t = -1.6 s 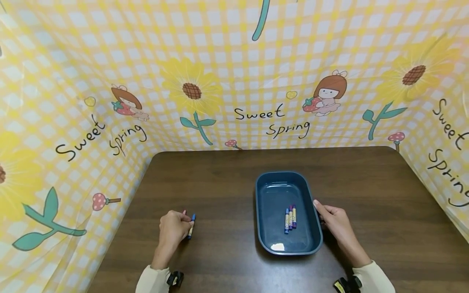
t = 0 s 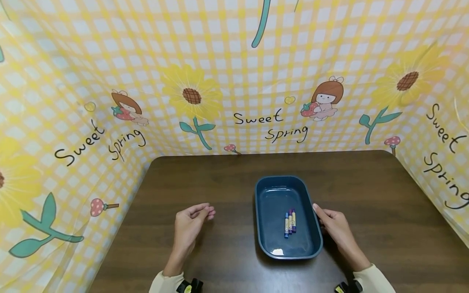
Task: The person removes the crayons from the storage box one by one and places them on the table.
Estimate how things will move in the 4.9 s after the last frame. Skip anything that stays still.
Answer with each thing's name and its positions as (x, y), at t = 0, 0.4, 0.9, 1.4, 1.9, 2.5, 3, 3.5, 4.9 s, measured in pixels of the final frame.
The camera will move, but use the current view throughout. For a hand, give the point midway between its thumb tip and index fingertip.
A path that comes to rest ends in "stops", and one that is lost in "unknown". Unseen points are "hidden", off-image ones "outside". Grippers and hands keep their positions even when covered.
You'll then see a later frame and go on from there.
left hand: (202, 206) (214, 202) (224, 201) (232, 201) (237, 201) (244, 201) (247, 202) (255, 202) (270, 205)

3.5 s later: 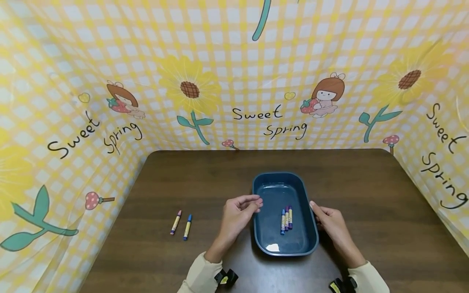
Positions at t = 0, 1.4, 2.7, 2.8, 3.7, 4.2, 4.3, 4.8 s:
left hand: (252, 199) (267, 202) (277, 210) (278, 211) (282, 217) (280, 215) (279, 213) (270, 215)

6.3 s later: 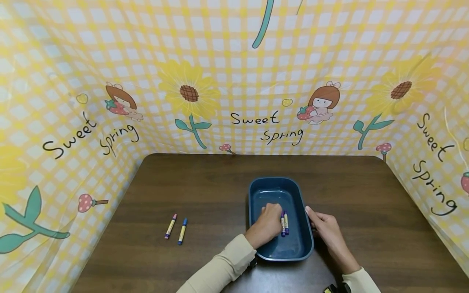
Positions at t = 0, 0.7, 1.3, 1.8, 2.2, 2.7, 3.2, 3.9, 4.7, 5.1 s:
light blue crayon: hidden hidden (278, 226) (280, 223) (282, 220) (283, 217) (280, 217) (272, 212) (254, 208) (248, 207)
left hand: (269, 221) (273, 221) (270, 222) (275, 218) (276, 216) (276, 213) (273, 213) (265, 207) (248, 202) (241, 202)

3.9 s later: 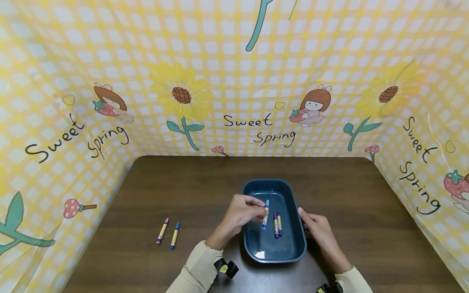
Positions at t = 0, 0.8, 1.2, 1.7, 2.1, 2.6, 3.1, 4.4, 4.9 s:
light blue crayon: (266, 214) (248, 210) (242, 210) (234, 209) (225, 211) (220, 213) (214, 216) (197, 220) (191, 224)
left hand: (259, 209) (242, 204) (235, 204) (226, 204) (218, 205) (212, 208) (207, 210) (190, 213) (183, 216)

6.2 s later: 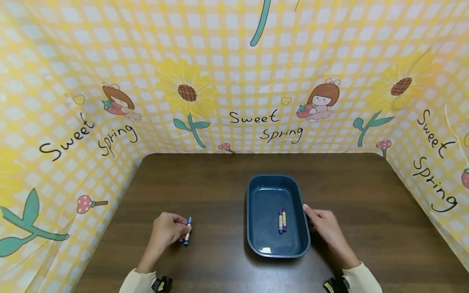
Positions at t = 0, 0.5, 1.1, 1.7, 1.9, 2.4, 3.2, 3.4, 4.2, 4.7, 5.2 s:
light blue crayon: (188, 231) (189, 233) (190, 235) (200, 236) stops
left hand: (182, 226) (184, 226) (185, 227) (183, 215) (182, 209) (198, 205) (222, 198) (228, 197) (250, 197) (266, 202) (273, 212)

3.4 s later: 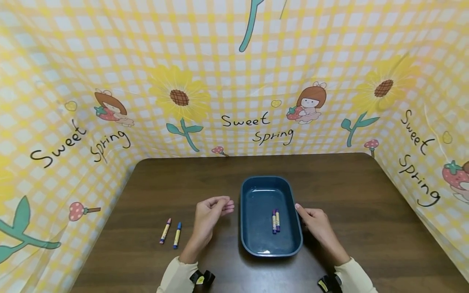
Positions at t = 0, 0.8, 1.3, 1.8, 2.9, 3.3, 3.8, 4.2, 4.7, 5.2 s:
left hand: (221, 198) (243, 198) (259, 203) (266, 212) (263, 216) (260, 218) (260, 219) (262, 217) (267, 216) (268, 216)

